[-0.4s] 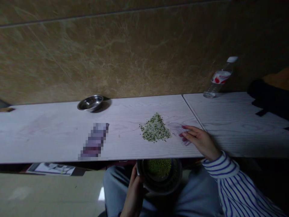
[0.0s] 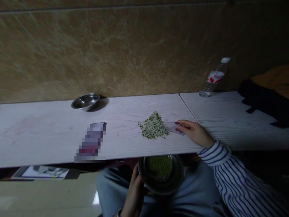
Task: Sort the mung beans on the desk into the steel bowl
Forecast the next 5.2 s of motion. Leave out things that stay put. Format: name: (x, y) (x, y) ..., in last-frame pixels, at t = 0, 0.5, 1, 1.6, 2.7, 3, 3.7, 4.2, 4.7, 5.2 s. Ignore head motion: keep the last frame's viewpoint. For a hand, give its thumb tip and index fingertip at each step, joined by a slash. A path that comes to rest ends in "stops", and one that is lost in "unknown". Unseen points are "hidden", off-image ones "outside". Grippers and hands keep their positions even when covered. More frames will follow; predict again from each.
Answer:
clear plastic protractor: (174, 128) (155, 139) (154, 128) (154, 121) (160, 134) (172, 132) (175, 137) (179, 144) stops
steel bowl with mung beans: (161, 172) (159, 178) (161, 176) (161, 177) (162, 177) (162, 178) (165, 177) stops
left hand: (146, 176)/(143, 162) (142, 183)/(139, 165) (143, 179)/(141, 162) (144, 180)/(142, 163) (146, 180)/(143, 163) (146, 181)/(143, 163) (149, 180)/(146, 164) stops
right hand: (179, 128)/(176, 124) (160, 138)/(155, 135) (158, 126)/(153, 124) (160, 120)/(155, 118) (166, 133)/(162, 131) (177, 132)/(172, 129) (182, 140)/(177, 136) (188, 145)/(183, 141) stops

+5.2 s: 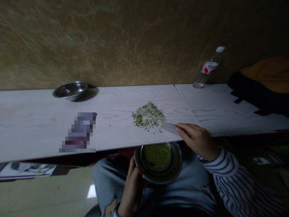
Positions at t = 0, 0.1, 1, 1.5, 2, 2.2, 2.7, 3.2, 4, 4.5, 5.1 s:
clear plastic protractor: (171, 128) (170, 128) (170, 131) (170, 132) (169, 129) (167, 130) (166, 124) (165, 127) (161, 129) (158, 127) (162, 130)
left hand: (143, 166)/(140, 151) (143, 167)/(140, 151) (144, 166)/(140, 151) (143, 166)/(140, 151) (142, 166)/(139, 151) (141, 167)/(138, 151) (140, 166)/(137, 150) (140, 166)/(137, 151) (139, 167)/(136, 152) (139, 168)/(135, 152) (137, 167)/(134, 151)
right hand: (179, 130)/(175, 126) (178, 130)/(174, 127) (180, 131)/(174, 130) (179, 132)/(174, 130) (177, 129)/(172, 127) (175, 130)/(170, 128) (173, 125)/(168, 123) (173, 127)/(168, 124) (169, 127)/(164, 125) (165, 127)/(161, 125) (170, 128)/(164, 127)

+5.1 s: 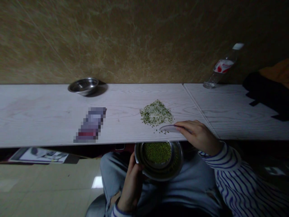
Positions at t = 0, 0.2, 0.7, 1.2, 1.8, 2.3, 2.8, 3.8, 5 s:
clear plastic protractor: (169, 128) (170, 129) (168, 127) (167, 125) (161, 127) (169, 120) (166, 124) (172, 125) (165, 122)
right hand: (178, 126)/(172, 125) (179, 127)/(174, 126) (177, 126)/(171, 124) (174, 124)/(169, 122) (169, 125)/(164, 123) (177, 120)/(171, 117) (174, 122)/(168, 120) (180, 123)/(174, 121) (171, 120)/(166, 119)

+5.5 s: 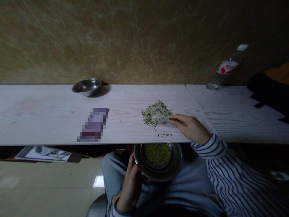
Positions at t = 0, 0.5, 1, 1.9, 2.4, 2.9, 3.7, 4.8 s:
clear plastic protractor: (166, 122) (165, 126) (167, 124) (164, 125) (163, 123) (160, 121) (160, 124) (173, 130)
right hand: (173, 121)/(168, 119) (173, 123)/(167, 122) (175, 123)/(170, 121) (171, 124)/(166, 121) (170, 122)/(164, 120) (167, 120)/(162, 118) (166, 121)/(160, 120) (181, 132)/(177, 128)

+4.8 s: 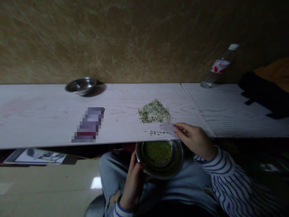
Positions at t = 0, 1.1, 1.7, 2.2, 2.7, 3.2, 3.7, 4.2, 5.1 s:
clear plastic protractor: (168, 128) (148, 132) (160, 132) (177, 130) (190, 119) (182, 119) (150, 106) (137, 108) (149, 118)
steel bowl with mung beans: (160, 158) (148, 160) (145, 164) (156, 167) (160, 162) (154, 159) (151, 156) (148, 153) (151, 155)
left hand: (145, 162)/(141, 147) (131, 166)/(129, 149) (133, 172)/(130, 156) (140, 172)/(138, 158) (144, 165)/(141, 152) (140, 163)/(135, 149) (135, 156)/(133, 146) (133, 153)/(130, 143) (137, 155)/(133, 144)
right hand: (176, 129)/(173, 126) (153, 128)/(148, 126) (166, 131)/(161, 128) (183, 129)/(179, 125) (194, 118)/(190, 114) (182, 118)/(179, 115) (156, 105)/(152, 105) (141, 103)/(138, 105) (156, 113)/(151, 116)

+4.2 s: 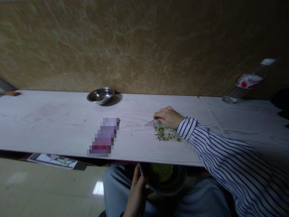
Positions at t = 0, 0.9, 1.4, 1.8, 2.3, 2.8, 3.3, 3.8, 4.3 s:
clear plastic protractor: (152, 122) (166, 136) (173, 141) (179, 134) (176, 140) (175, 149) (179, 151) (191, 158) (189, 161)
steel bowl with mung beans: (163, 177) (167, 181) (171, 185) (172, 185) (173, 185) stops
pile of mung beans and rice: (167, 131) (171, 130) (172, 130) (174, 133) (174, 132) (176, 135) stops
left hand: (147, 175)/(142, 160) (152, 180)/(147, 163) (154, 184)/(150, 166) (156, 184)/(151, 166) (157, 186)/(151, 166) stops
right hand: (157, 118)/(153, 120) (174, 131)/(168, 134) (182, 136)/(175, 138) (189, 137)/(183, 133) (186, 144)/(179, 139) (186, 153)/(178, 147) (191, 157)/(182, 150) (203, 163)/(195, 157) (201, 165)/(193, 159)

